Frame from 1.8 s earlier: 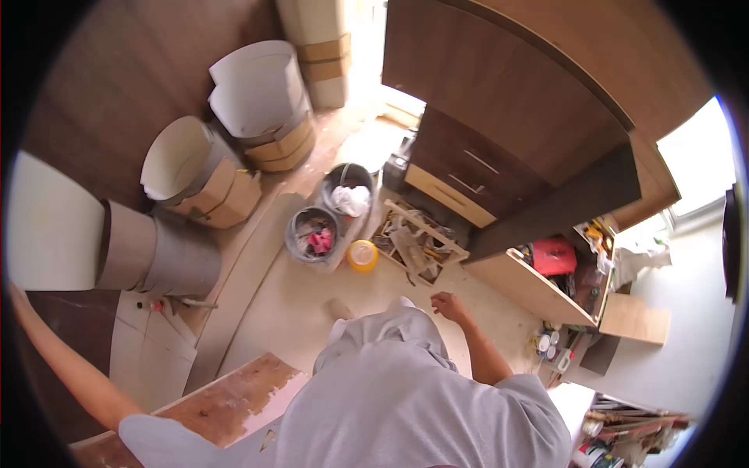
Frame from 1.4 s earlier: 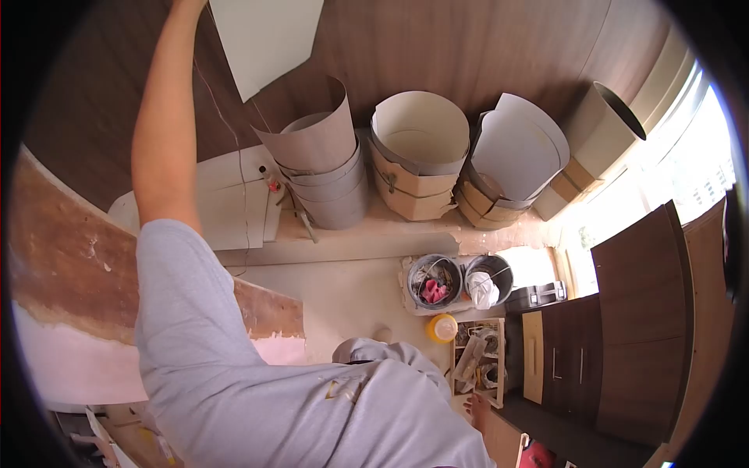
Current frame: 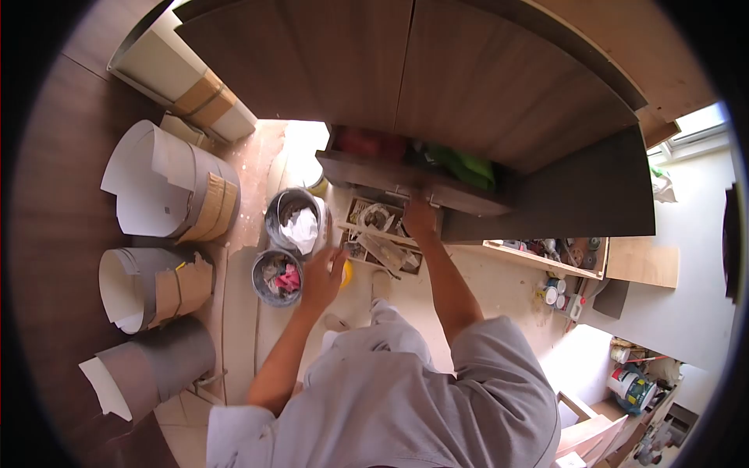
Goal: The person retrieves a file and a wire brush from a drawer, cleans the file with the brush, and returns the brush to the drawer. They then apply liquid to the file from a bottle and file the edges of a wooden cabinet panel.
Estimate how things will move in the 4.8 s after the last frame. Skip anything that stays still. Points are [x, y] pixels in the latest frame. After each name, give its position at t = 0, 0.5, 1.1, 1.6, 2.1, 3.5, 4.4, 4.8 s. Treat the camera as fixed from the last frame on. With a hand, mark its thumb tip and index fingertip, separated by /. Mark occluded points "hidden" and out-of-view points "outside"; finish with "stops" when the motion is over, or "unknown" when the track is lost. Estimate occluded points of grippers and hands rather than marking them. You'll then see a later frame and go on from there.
dark brown wooden drawer: [412, 185] [399, 233] stops
red bag: [369, 144] [356, 180] [382, 181] [393, 189] [392, 183] [392, 183] [390, 190] [375, 196]
metal file with white handle: hidden hidden hidden hidden hidden hidden [453, 258] [434, 276]
left hand: [344, 255]/[342, 255] [367, 184]/[368, 175] [401, 219]/[393, 205] [350, 244]/[350, 239] [353, 263]/[353, 259] [387, 245]/[384, 245] [400, 202]/[400, 182] [369, 173]/[358, 181]
right hand: [405, 207]/[412, 196] [390, 272]/[393, 250] [378, 190]/[379, 183] [342, 183]/[346, 181] [343, 168]/[349, 161] [343, 144]/[347, 145] [440, 260]/[441, 252] [424, 283]/[428, 273]

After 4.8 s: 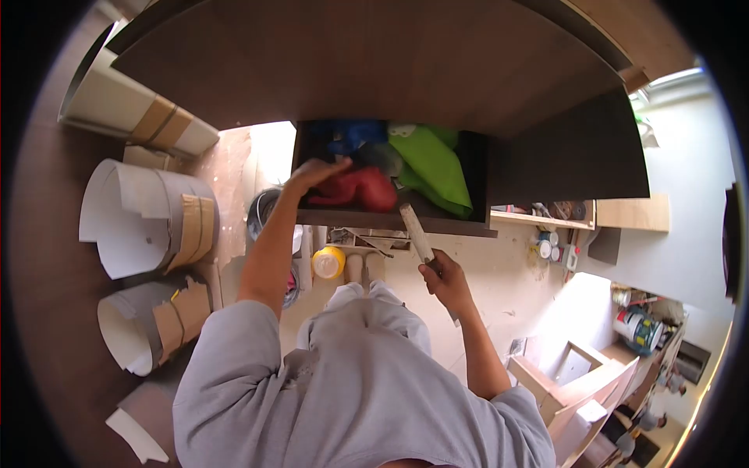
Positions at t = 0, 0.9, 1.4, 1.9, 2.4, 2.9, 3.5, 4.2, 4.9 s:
red bag: [359, 188] [359, 188] [359, 188] [359, 188] [335, 180] [328, 182] [328, 182] hidden hidden
metal file with white handle: [429, 260] [445, 325] [459, 325] [457, 320] [477, 326] [433, 243] [532, 366] [552, 417] [562, 411]
wooden wire brush: [322, 171] [313, 141] [319, 236] [448, 330] [463, 343] [387, 225] [520, 391] [542, 447] [553, 433]
left hand: [343, 164]/[333, 173] [321, 153]/[316, 149] [307, 267]/[303, 270] [438, 306]/[428, 305] [387, 185]/[382, 178] [374, 266]/[366, 250] [512, 372]/[490, 376] [549, 421]/[541, 426] [563, 412]/[553, 411]
right hand: [421, 269]/[423, 258] [435, 322]/[441, 320] [447, 322]/[450, 312] [463, 328]/[454, 318] [467, 341]/[461, 331] [418, 260]/[434, 233] [507, 386]/[502, 374] [541, 442]/[540, 435] [549, 436]/[551, 435]

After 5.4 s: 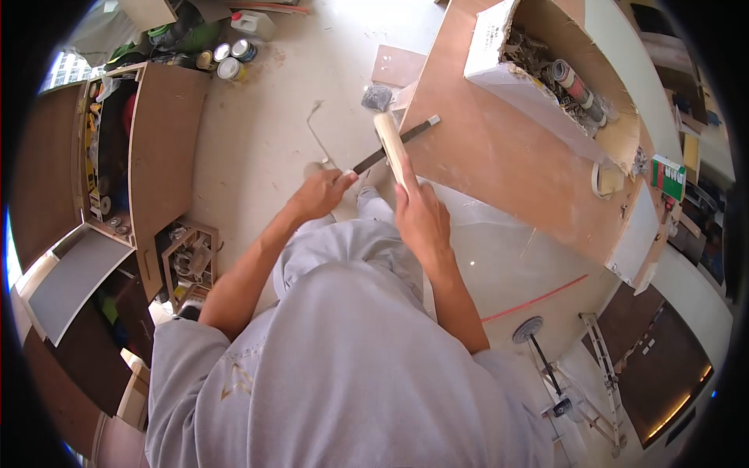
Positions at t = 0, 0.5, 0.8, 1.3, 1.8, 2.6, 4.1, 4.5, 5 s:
metal file with white handle: [372, 159] [373, 160] [373, 164] [375, 161] [361, 166] stops
wooden wire brush: [397, 161] [406, 139] [397, 127] [433, 165] [435, 187] [417, 160] [423, 170] [365, 163] [370, 156]
left hand: [353, 173]/[341, 186] [355, 177]/[342, 195] [356, 174]/[344, 192] [355, 175]/[341, 188] [337, 186]/[328, 203] [337, 181]/[327, 200] [334, 201]/[324, 185] [326, 204]/[320, 197] [328, 206]/[320, 199]
right hand: [398, 191]/[409, 156] [402, 169]/[415, 136] [396, 158]/[407, 125] [430, 187]/[441, 157] [434, 212]/[447, 177] [421, 184]/[429, 155] [428, 202]/[438, 166] [370, 184]/[374, 152] [376, 186]/[380, 149]

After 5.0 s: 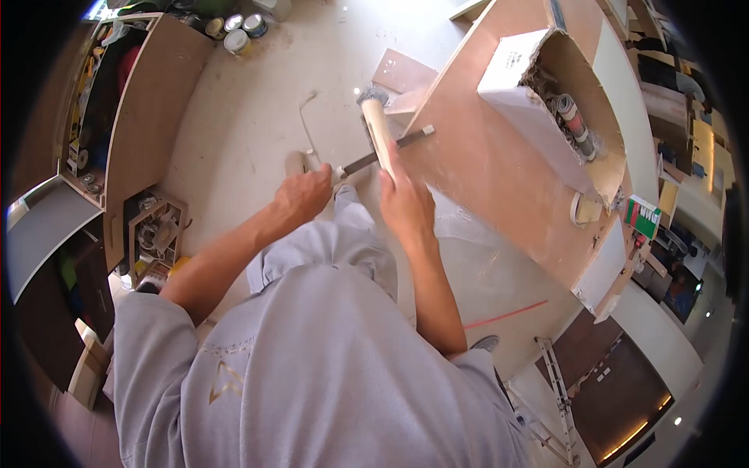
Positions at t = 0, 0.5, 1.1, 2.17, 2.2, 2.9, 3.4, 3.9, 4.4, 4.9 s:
metal file with white handle: [365, 160] [364, 159] [343, 156] [366, 153] [367, 154] [360, 154] [360, 154] [357, 161] [355, 149] [357, 150]
wooden wire brush: [383, 145] [427, 179] [395, 145] [414, 166] [404, 148] [446, 138] [412, 140] [372, 108] [437, 169] [376, 121]
left hand: [324, 190]/[318, 182] [325, 187]/[316, 177] [307, 184]/[300, 180] [335, 177]/[317, 173] [336, 177]/[318, 174] [318, 177]/[304, 173] [316, 177]/[303, 174] [321, 190]/[308, 177] [329, 156]/[318, 182] [333, 167]/[321, 185]
right hand: [382, 176]/[395, 140] [424, 215]/[440, 184] [395, 186]/[406, 157] [415, 181]/[426, 152] [405, 173]/[415, 145] [439, 170]/[451, 140] [415, 157]/[422, 129] [378, 130]/[385, 101] [439, 198]/[456, 169] [383, 152]/[389, 118]

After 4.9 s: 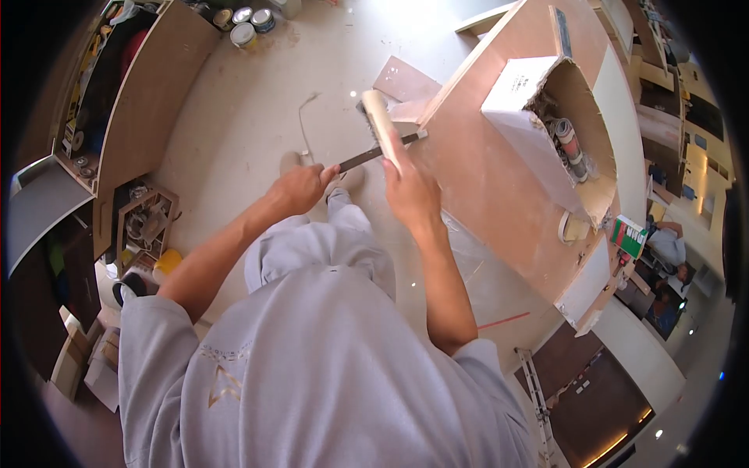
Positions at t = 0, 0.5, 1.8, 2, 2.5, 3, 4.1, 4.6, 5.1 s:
metal file with white handle: [360, 159] [360, 161] [436, 155] [451, 148] [429, 167] [434, 192] [397, 157] [404, 159] [394, 161]
wooden wire brush: [385, 133] [410, 180] [453, 235] [437, 232] [439, 224] [481, 211] [422, 173] [385, 149] [397, 133]
left hand: [336, 174]/[321, 190] [338, 168]/[327, 185] [427, 195]/[414, 199] [443, 194]/[423, 195] [424, 188]/[431, 196] [399, 159]/[401, 142] [364, 157]/[342, 171] [368, 164]/[347, 178] [369, 170]/[349, 181]
right hand: [389, 164]/[398, 131] [405, 220]/[417, 184] [468, 243]/[442, 220] [452, 237]/[421, 222] [411, 230]/[431, 219] [469, 236]/[473, 217] [417, 198]/[428, 170] [392, 182]/[397, 155] [399, 160]/[408, 133]

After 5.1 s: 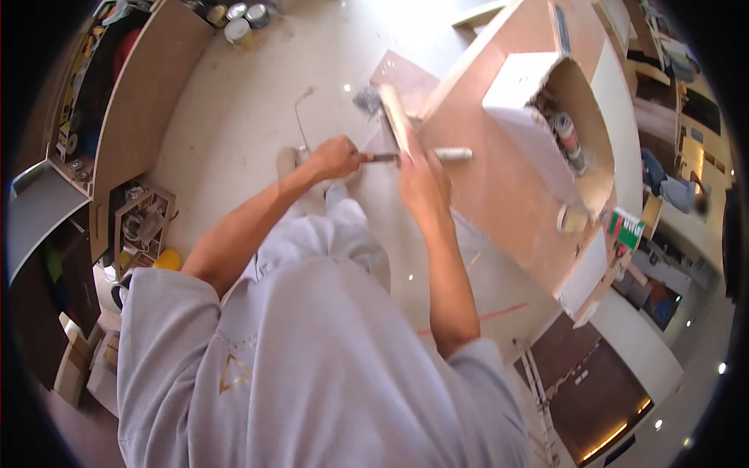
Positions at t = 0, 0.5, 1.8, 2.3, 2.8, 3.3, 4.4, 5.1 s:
wooden wire brush: [400, 129] [412, 145] [414, 162] [380, 200] [393, 158] [409, 121] [465, 171] [439, 156]
left hand: [371, 165]/[351, 176] [369, 157]/[357, 174] [342, 157]/[349, 170] [336, 169]/[340, 180] [339, 174]/[341, 185] [341, 166]/[342, 177] [383, 181]/[365, 178] [361, 165]/[342, 156]
right hand: [403, 155]/[412, 128] [415, 174]/[426, 148] [417, 190]/[431, 160] [386, 240]/[395, 205] [397, 184]/[404, 158] [410, 159]/[430, 132] [447, 191]/[460, 185] [431, 182]/[439, 171]

